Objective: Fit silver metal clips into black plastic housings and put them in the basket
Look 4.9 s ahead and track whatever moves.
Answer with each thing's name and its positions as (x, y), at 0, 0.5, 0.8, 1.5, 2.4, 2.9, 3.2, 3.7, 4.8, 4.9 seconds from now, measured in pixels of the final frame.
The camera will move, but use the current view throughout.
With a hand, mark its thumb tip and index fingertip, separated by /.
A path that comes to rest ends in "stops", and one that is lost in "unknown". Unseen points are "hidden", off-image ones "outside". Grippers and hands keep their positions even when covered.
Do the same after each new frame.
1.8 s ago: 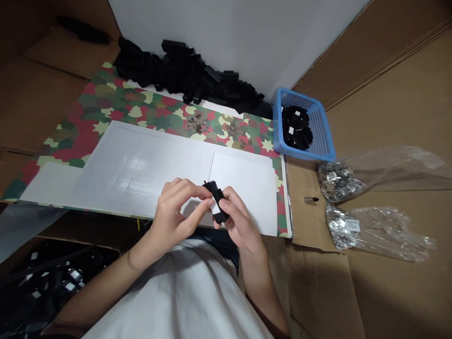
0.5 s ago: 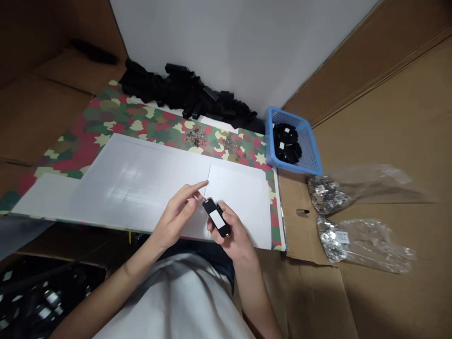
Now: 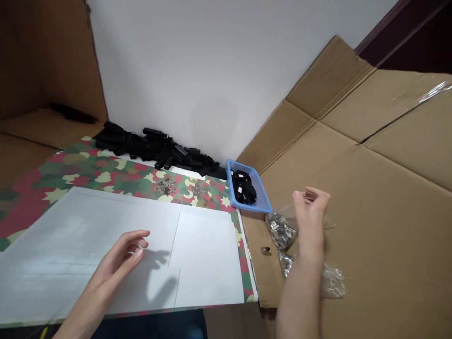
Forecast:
black plastic housing: hidden hidden hidden hidden (150, 179) (149, 238) (136, 243) (145, 233) (149, 239) (149, 237)
left hand: (141, 243)/(147, 236) (161, 252)/(162, 238) (165, 208)/(161, 201) (161, 188)/(157, 185) (141, 182)/(144, 195) (141, 251)/(155, 246) (135, 252)/(140, 263) (146, 240)/(155, 244) stops
right hand: (292, 192)/(300, 188) (209, 231)/(210, 237) (187, 254)/(186, 257) (199, 248)/(197, 253) (202, 196)/(204, 195) (198, 198)/(200, 192) unknown

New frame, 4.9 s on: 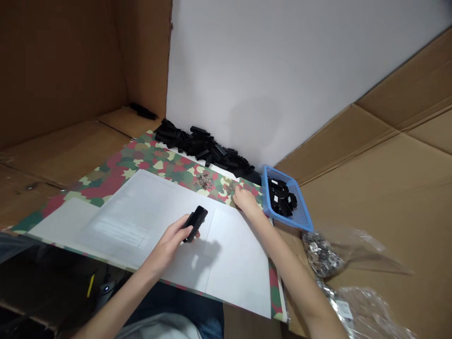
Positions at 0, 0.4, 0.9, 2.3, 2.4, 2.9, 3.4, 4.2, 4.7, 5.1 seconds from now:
black plastic housing: (194, 224) (192, 234) (203, 223) (207, 250) (207, 252) (211, 262) (209, 262) (205, 266) stops
small metal clip: hidden hidden (219, 242) (240, 244) (240, 249) (229, 264) (224, 266) hidden hidden hidden
left hand: (192, 225)/(197, 231) (193, 225)/(198, 241) (215, 233)/(208, 234) (206, 241)/(211, 243) (211, 247)/(213, 247) (211, 253)/(212, 259) (212, 252)/(213, 260) (216, 273)/(215, 273) (216, 274)/(214, 277) (218, 277)/(214, 278)
right hand: (240, 196)/(237, 193) (242, 191)/(241, 197) (214, 234)/(221, 240) (244, 244)/(242, 245) (246, 247)/(241, 251) (236, 258)/(228, 268) (235, 259)/(224, 267) (217, 277)/(215, 271) (214, 282)/(216, 274) (214, 284)/(217, 275)

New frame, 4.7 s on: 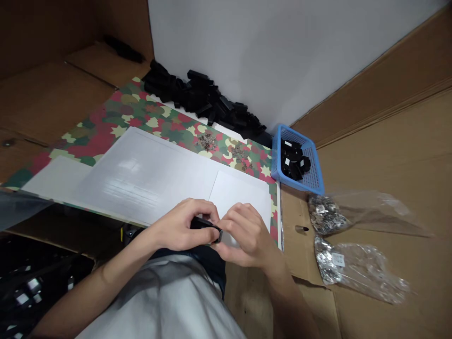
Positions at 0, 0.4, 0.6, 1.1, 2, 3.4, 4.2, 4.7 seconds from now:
black plastic housing: (204, 225) (205, 226) (205, 226) (202, 217) (197, 221) (206, 224) (226, 224) (233, 228)
left hand: (215, 231)/(213, 233) (217, 233)/(213, 235) (219, 231)/(214, 233) (215, 215)/(212, 217) (211, 220)/(203, 225) (215, 218)/(204, 230) (207, 148)/(206, 147) (211, 149)/(205, 148)
right hand: (214, 238)/(215, 231) (213, 239)/(217, 232) (214, 238)/(217, 229) (216, 225)/(219, 222) (215, 225)/(215, 223) (233, 230)/(231, 225) (236, 228)/(232, 219) (242, 234)/(237, 224)

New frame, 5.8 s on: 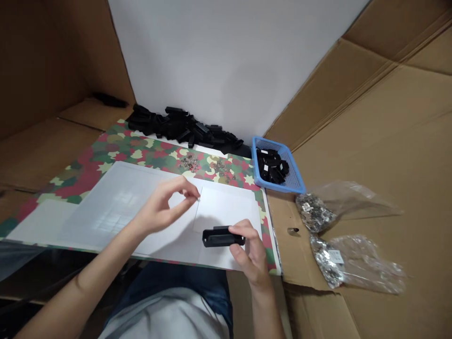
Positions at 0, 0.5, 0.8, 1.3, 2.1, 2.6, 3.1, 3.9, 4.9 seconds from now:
black plastic housing: (223, 236) (226, 256) (228, 257) (225, 261) (209, 256) (204, 269) (206, 274) (209, 276) (210, 273)
small metal clip: (198, 199) (200, 251) (202, 256) hidden hidden hidden hidden hidden hidden
left hand: (194, 197)/(197, 200) (187, 249)/(192, 258) (189, 255)/(192, 271) (180, 268)/(195, 286) (190, 263)/(194, 247) (191, 275)/(201, 261) (194, 281)/(202, 269) (199, 282)/(208, 280) (196, 277)/(195, 270)
right hand: (232, 245)/(228, 233) (236, 262)/(229, 245) (235, 260)/(228, 245) (238, 260)/(226, 243) (234, 265)/(224, 245) (194, 271)/(202, 264) (196, 285)/(204, 271) (200, 285)/(211, 273) (206, 275)/(202, 272)

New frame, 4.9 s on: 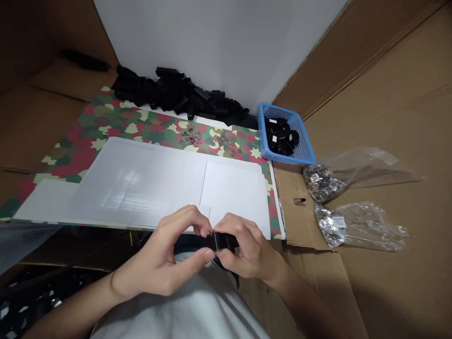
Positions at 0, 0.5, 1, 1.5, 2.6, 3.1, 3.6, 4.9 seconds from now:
black plastic housing: (223, 242) (218, 247) (218, 251) (226, 270) (238, 191) (227, 190) (227, 190) (212, 202)
left hand: (209, 246)/(208, 240) (203, 254)/(204, 246) (207, 259)/(208, 239) (205, 262)/(221, 254) (202, 214)/(206, 203) (205, 221)/(207, 208) (208, 211)/(208, 213) (202, 203)/(194, 202)
right hand: (219, 244)/(215, 242) (213, 250)/(206, 243) (210, 252)/(211, 250) (208, 261)/(210, 290) (235, 191)/(235, 191) (222, 191)/(227, 189) (221, 192)/(226, 190) (211, 201)/(204, 197)

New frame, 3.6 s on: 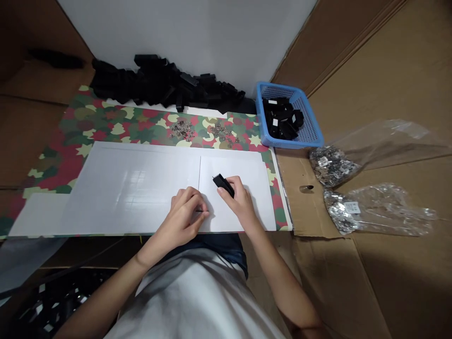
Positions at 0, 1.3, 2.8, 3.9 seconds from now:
black plastic housing: (225, 186) (206, 202) (204, 214) hidden
small white sticker: hidden (198, 206) (203, 214) hidden
left hand: (206, 210)/(206, 212) (194, 206)/(185, 205) (212, 215)/(205, 190) (152, 209)/(159, 199)
right hand: (219, 188)/(224, 185) (204, 202)/(198, 196) (212, 198)/(194, 212) unknown

